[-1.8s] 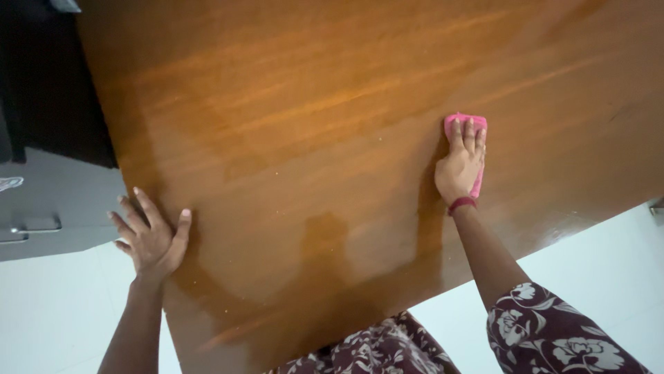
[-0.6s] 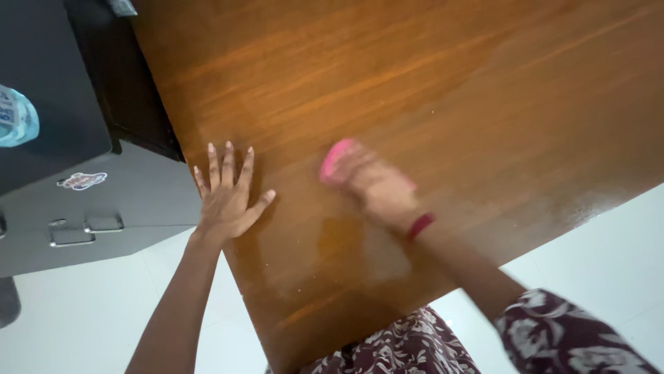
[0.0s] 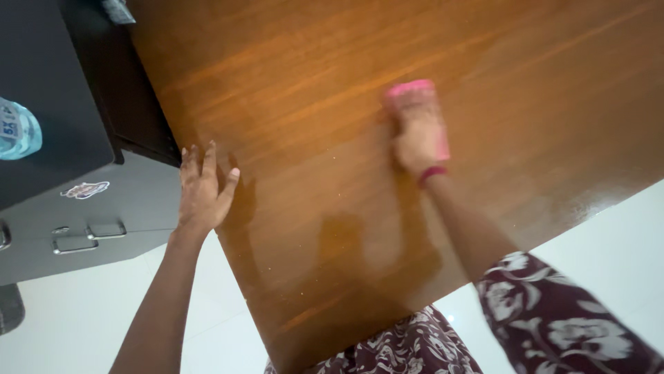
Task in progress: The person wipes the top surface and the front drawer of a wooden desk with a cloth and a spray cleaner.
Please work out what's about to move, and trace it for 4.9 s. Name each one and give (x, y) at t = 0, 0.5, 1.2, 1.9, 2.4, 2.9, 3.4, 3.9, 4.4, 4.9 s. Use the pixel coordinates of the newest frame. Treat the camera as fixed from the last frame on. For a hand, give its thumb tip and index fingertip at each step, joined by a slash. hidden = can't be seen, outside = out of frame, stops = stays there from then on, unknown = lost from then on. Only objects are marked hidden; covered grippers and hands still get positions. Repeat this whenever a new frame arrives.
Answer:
pink cleaning cloth: (420, 112) (252, 250) (498, 150) (302, 255) (267, 159) (315, 208) (489, 137) (383, 201) (479, 123) (472, 125)
spray cleaner bottle with blue trigger head: (15, 129) (15, 129) (15, 129) (15, 129) (15, 129) (15, 129) (67, 176) (204, 192) (273, 221) (283, 228)
left hand: (236, 172)/(209, 142) (233, 176)/(210, 148) (245, 199)/(218, 174) (247, 169)/(240, 169) (222, 172)/(216, 151) (82, 147)/(44, 133) (87, 134)/(70, 112) (242, 172)/(241, 158) (329, 221)/(326, 214) (333, 221)/(329, 211)
right hand: (405, 127)/(396, 93) (241, 266)/(215, 255) (481, 164)/(481, 126) (314, 272)/(273, 274) (273, 176)/(239, 171) (341, 217)/(294, 226) (491, 156)/(476, 128) (397, 225)/(366, 209) (492, 148)/(467, 120) (478, 145)/(455, 120)

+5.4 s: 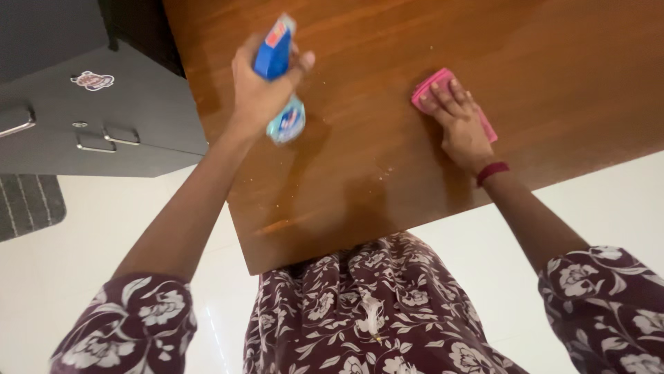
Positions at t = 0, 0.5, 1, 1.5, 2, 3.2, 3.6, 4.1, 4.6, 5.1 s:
pink cleaning cloth: (444, 100) (398, 116) (395, 128) (329, 133) (469, 90) (526, 151) (501, 152) (421, 129) (480, 145) (309, 172)
spray cleaner bottle with blue trigger head: (281, 93) (263, 63) (240, 73) (228, 113) (220, 102) (267, 114) (263, 107) (273, 77) (257, 61) (273, 66)
left hand: (309, 56)/(289, 52) (271, 6)/(251, 9) (231, 27)/(200, 21) (244, 60)/(219, 42) (247, 58)/(224, 30) (306, 77)/(308, 62) (295, 68)/(286, 46) (288, 28)/outside (273, 19)/outside (294, 19)/outside
right hand: (450, 130)/(424, 98) (393, 142)/(382, 117) (392, 146)/(371, 130) (342, 153)/(302, 137) (468, 112)/(452, 78) (520, 175)/(509, 144) (511, 173)/(489, 155) (419, 159)/(405, 137) (489, 159)/(467, 136) (312, 192)/(283, 182)

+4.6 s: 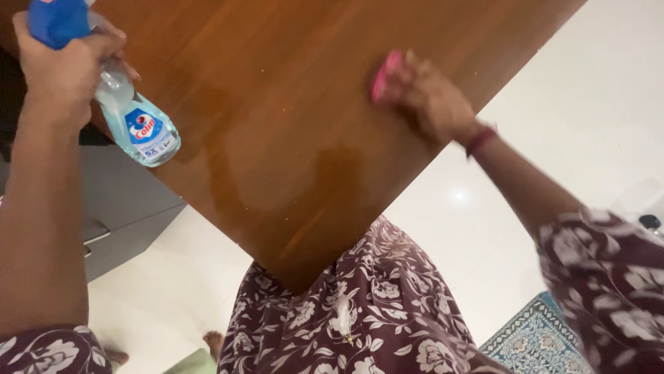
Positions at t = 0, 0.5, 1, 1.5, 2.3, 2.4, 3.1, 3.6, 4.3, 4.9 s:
pink cleaning cloth: (397, 83) (242, 184) (358, 77) (296, 234) (378, 116) (329, 172) (425, 99) (334, 198) (496, 46) (494, 40)
spray cleaner bottle with blue trigger head: (122, 102) (142, 99) (166, 86) (230, 56) (224, 60) (230, 53) (255, 59) (278, 49) (297, 56) (324, 45)
left hand: (115, 51)/(68, 17) (136, 43)/(88, 12) (160, 28)/outside outside outside outside outside outside (315, 7)/(304, 7) (344, 3)/outside
right hand: (413, 93)/(381, 80) (255, 202)/(220, 205) (369, 104)/(334, 80) (304, 244)/(275, 255) (379, 139)/(359, 127) (331, 185)/(315, 183) (449, 129)/(414, 118) (350, 205)/(316, 206) (504, 68)/(484, 48) (499, 61)/(482, 38)

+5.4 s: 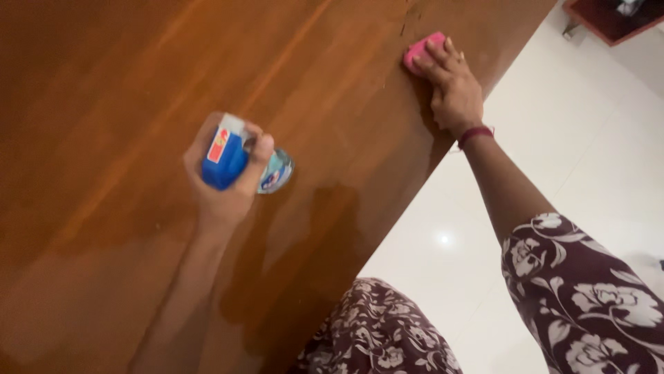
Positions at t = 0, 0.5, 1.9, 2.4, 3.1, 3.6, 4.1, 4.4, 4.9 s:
pink cleaning cloth: (428, 58) (436, 54) (414, 46) (399, 107) (488, 1) outside outside outside (350, 64)
spray cleaner bottle with blue trigger head: (255, 164) (245, 151) (300, 104) (312, 88) (336, 99) (356, 100) (362, 93) (349, 96) (292, 96)
left hand: (267, 135)/(255, 134) (263, 131)/(253, 130) (310, 74)/(285, 52) (324, 52)/(280, 24) (348, 66)/(339, 58) (368, 67)/(359, 59) (376, 58)/(365, 52) (358, 61)/(345, 53) (292, 62)/(279, 60)
right hand: (443, 77)/(417, 57) (445, 78)/(423, 55) (411, 82)/(402, 40) (419, 131)/(382, 129) (505, 22)/(474, 4) (502, 10)/outside (498, 3)/outside outside (368, 99)/(347, 76)

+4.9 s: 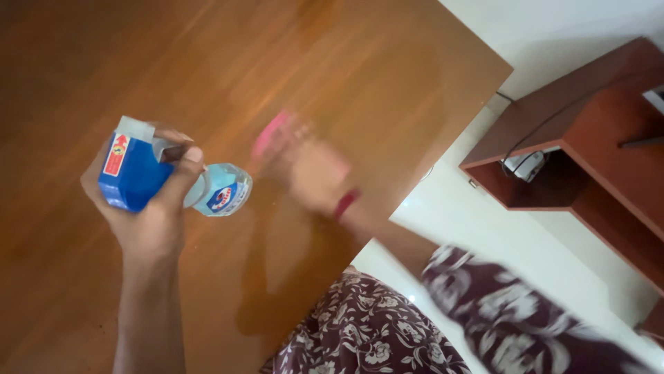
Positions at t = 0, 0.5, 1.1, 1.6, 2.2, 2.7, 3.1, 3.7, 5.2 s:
pink cleaning cloth: (282, 141) (342, 110) (460, 48) (300, 174) (411, 59) (363, 125) (453, 41) outside (204, 55)
spray cleaner bottle with blue trigger head: (191, 184) (202, 181) (216, 186) (222, 180) (259, 188) (289, 165) (278, 183) (172, 170) (133, 197)
left hand: (196, 151)/(180, 149) (206, 146)/(191, 145) (219, 158)/(203, 149) (233, 152)/(217, 141) (269, 169)/(257, 159) (295, 149)/(282, 139) (287, 150)/(278, 138) (203, 144)/(197, 138) (117, 143)/(106, 128)
right hand: (296, 175)/(278, 152) (348, 132)/(343, 109) (439, 78)/(450, 33) (312, 203)/(295, 172) (417, 79)/(407, 46) (362, 116)/(392, 102) (462, 30)/(468, 15) outside (223, 92)/(184, 75)

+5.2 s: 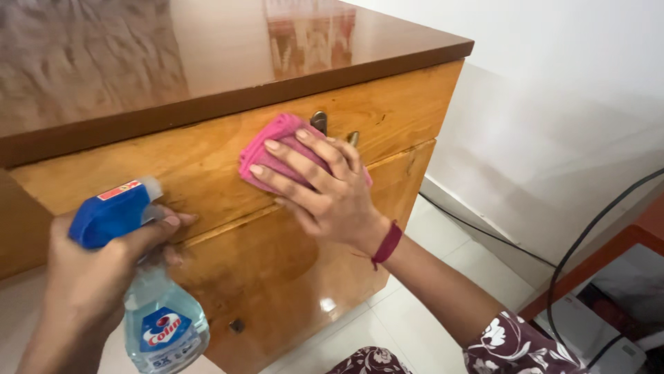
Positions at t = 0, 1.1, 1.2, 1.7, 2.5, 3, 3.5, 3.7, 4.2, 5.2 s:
pink cleaning cloth: (290, 156) (272, 203) (298, 195) (325, 171) (407, 132) (366, 123) (326, 154) (256, 174) (246, 156) (344, 183)
spray cleaner bottle with blue trigger head: (150, 291) (146, 296) (144, 300) (149, 293) (147, 294) (146, 301) (146, 301) (141, 298) (70, 337) (80, 340)
left hand: (165, 224)/(160, 205) (175, 230)/(176, 222) (172, 233)/(174, 219) (175, 230)/(176, 221) (179, 229)/(177, 214) (180, 234)/(182, 228) (179, 229)/(182, 214) (176, 228)/(177, 215) (87, 259)/(88, 246) (114, 238)/(70, 211)
right hand: (293, 193)/(267, 169) (288, 217)/(266, 195) (300, 209)/(293, 200) (331, 200)/(312, 170) (419, 172)/(407, 115) (387, 154)/(353, 139) (333, 196)/(323, 138) (267, 222)/(248, 162) (201, 167)/(245, 118) (337, 208)/(329, 205)

